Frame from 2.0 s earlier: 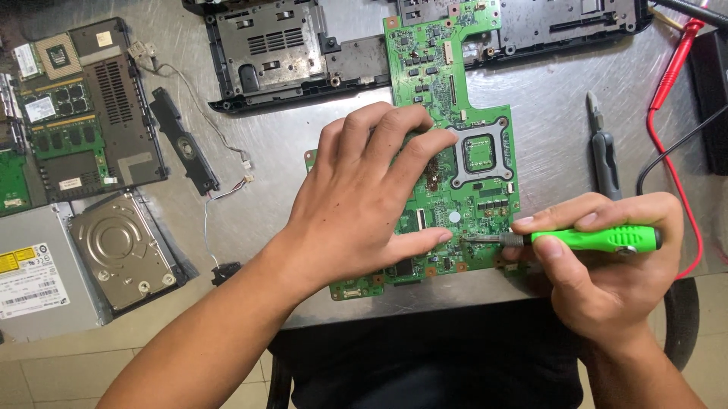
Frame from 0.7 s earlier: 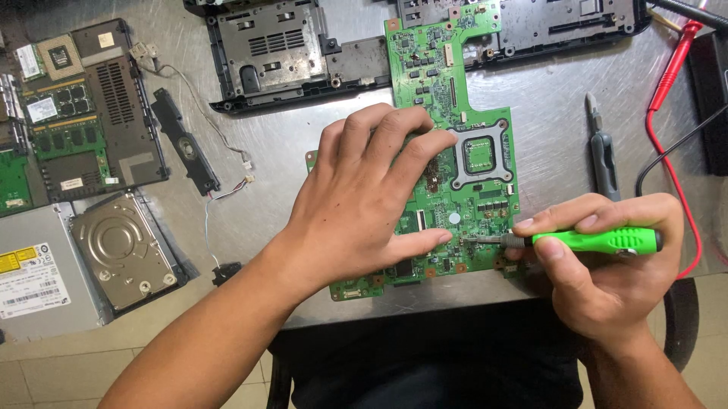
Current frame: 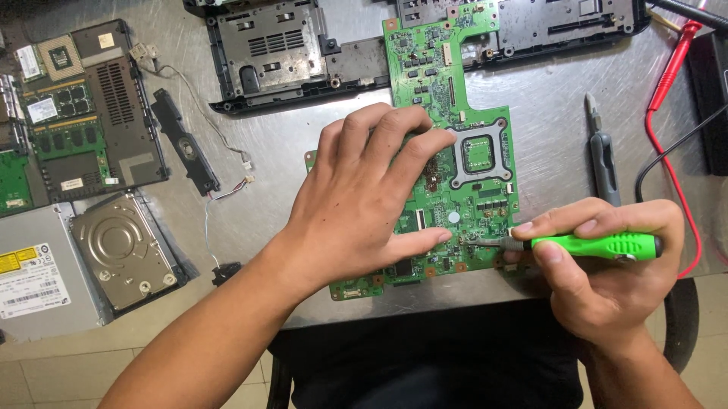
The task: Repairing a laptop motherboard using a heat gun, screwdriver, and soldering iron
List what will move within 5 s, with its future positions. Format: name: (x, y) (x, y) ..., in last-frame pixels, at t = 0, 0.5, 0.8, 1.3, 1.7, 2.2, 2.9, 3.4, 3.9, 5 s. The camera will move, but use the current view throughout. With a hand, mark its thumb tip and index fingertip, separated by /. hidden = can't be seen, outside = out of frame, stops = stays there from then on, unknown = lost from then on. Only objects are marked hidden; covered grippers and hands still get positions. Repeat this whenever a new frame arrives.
green-handled screwdriver: (574, 245) (599, 224) (572, 191) (535, 187) (517, 175) (509, 171) (492, 229) (466, 275) (464, 263) (587, 202)
left hand: (443, 239)/(445, 138) (443, 239)/(444, 136) (440, 239)/(438, 138) (440, 241)/(437, 143) (440, 241)/(437, 142) (439, 242)/(437, 140) (443, 243)/(440, 141) (442, 240)/(439, 141) (442, 244)/(439, 141) (440, 223)/(442, 137)
right hand: (545, 239)/(599, 229) (570, 222)/(628, 203) (553, 198)/(618, 145) (521, 196)/(566, 124) (509, 193)/(544, 83) (498, 189)/(533, 59) (473, 245)/(488, 168) (449, 264)/(444, 236) (450, 256)/(447, 225) (570, 225)/(567, 223)

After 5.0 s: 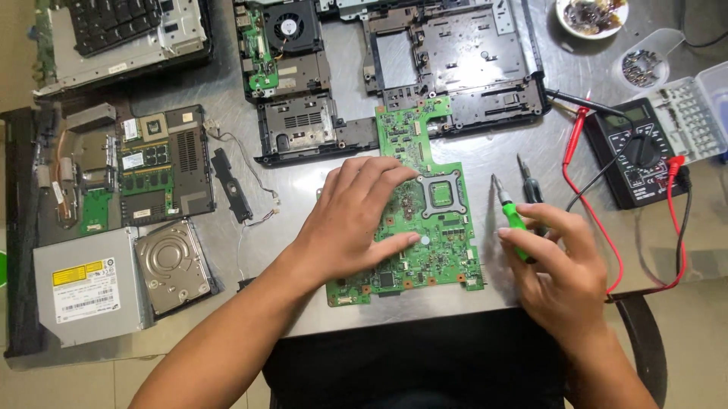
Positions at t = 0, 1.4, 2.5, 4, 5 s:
green laptop motherboard: (407, 216) (407, 216) (397, 224) (402, 313) (367, 367)
green-handled screwdriver: (512, 216) (527, 214) (531, 205) stops
left hand: (416, 238)/(412, 174) (350, 281)/(324, 243) (312, 296)/(288, 252) outside/(362, 382) outside
right hand: (509, 238)/(505, 234) (498, 242)/(514, 214) (459, 290)/(472, 238) (569, 321)/(511, 290) outside

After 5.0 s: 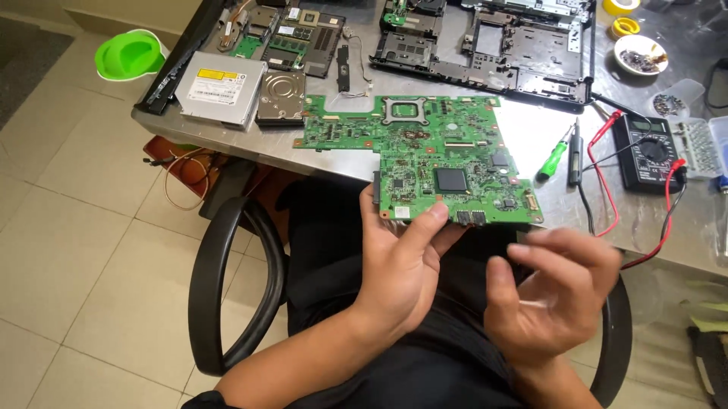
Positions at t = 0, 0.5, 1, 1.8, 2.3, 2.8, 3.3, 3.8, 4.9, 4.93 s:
green laptop motherboard: (419, 145) (406, 143) (405, 146) (405, 144) (403, 144) (402, 148) (376, 149) (375, 146) (444, 143) (446, 140)
left hand: (440, 210)/(401, 181) (445, 235)/(393, 201) (443, 236)/(392, 199) (449, 254)/(387, 204) (450, 255)/(390, 208) (450, 258)/(389, 218) (432, 243)/(372, 218) (428, 239)/(370, 211) (448, 187)/(413, 163) (449, 186)/(411, 161)
right hand: (496, 253)/(512, 248) (474, 245)/(481, 239) (486, 250)/(519, 240) (481, 261)/(484, 250) (481, 260)/(486, 255) (485, 264)/(478, 258) (493, 319)/(462, 238) (522, 308)/(456, 237) (503, 208)/(509, 190) (505, 205)/(511, 187)

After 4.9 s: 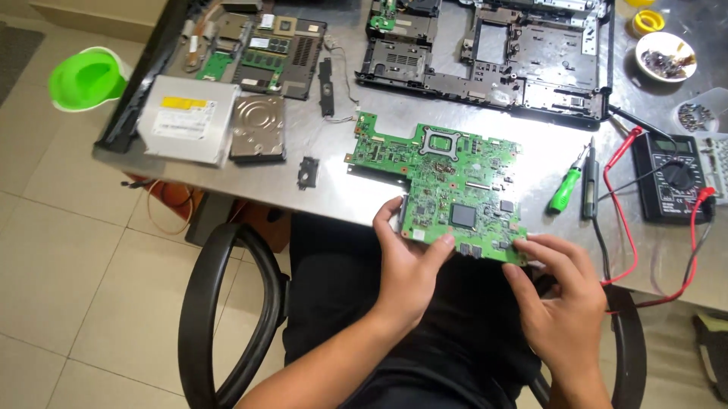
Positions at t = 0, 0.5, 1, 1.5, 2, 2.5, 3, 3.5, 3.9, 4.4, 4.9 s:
green laptop motherboard: (445, 176) (467, 164) stops
green and black soldering iron: hidden hidden hidden outside outside (623, 148) (597, 159) (577, 141) (579, 147) (581, 145) (584, 151)
left hand: (449, 238)/(405, 204) (436, 213)/(427, 184) (419, 164)/(410, 132) (435, 181)/(435, 142) (433, 162)/(433, 124) (441, 162)/(434, 124) (437, 146)/(431, 118) (438, 149)/(431, 127) stops
right hand: (513, 263)/(519, 243) (526, 244)/(536, 235) (641, 198)/(647, 187) outside unknown

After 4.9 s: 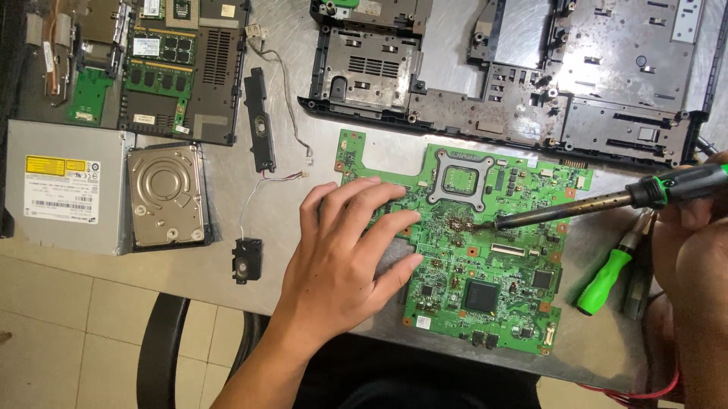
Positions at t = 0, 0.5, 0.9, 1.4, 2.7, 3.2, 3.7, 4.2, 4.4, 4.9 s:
green and black soldering iron: (637, 194) (638, 194) (635, 196) (633, 196) (631, 195) (640, 190) (633, 193) (639, 209) (640, 217) (638, 223)
right hand: (714, 174)/(708, 190) (726, 167)/(711, 189) (726, 176)/(713, 167) outside/(716, 171) outside/(719, 170) outside/(720, 163) outside/(717, 168) (707, 187)/(717, 204) (708, 202)/(712, 204) outside/(706, 224)

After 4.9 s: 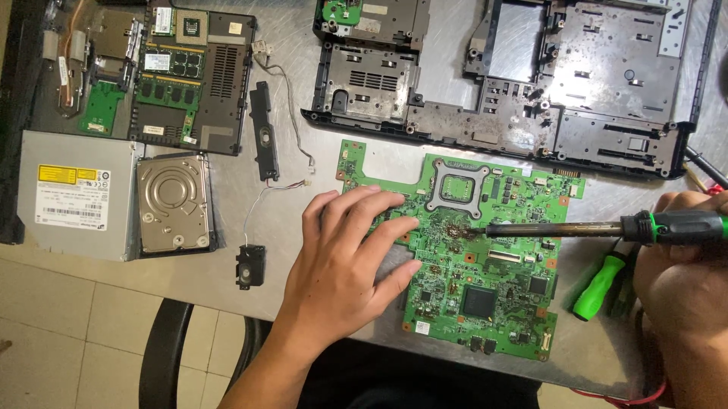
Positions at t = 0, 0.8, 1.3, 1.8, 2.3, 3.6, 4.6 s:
green laptop motherboard: (457, 240) (457, 240) (457, 240) (457, 240) (457, 240) (458, 281) (458, 302)
green and black soldering iron: (631, 228) (633, 231) (635, 235) (633, 231) (683, 202) (655, 341) (668, 340)
left hand: (418, 261)/(411, 225) (420, 260)/(412, 224) (420, 260)/(412, 224) (420, 260)/(412, 223) (411, 260)/(410, 229) (407, 306)/(406, 256) (410, 315)/(388, 293)
right hand: (716, 208)/(697, 229) (717, 217)/(700, 244) (704, 222)/(696, 244) (715, 216)/(696, 242) outside outside/(714, 379) outside/(719, 373)

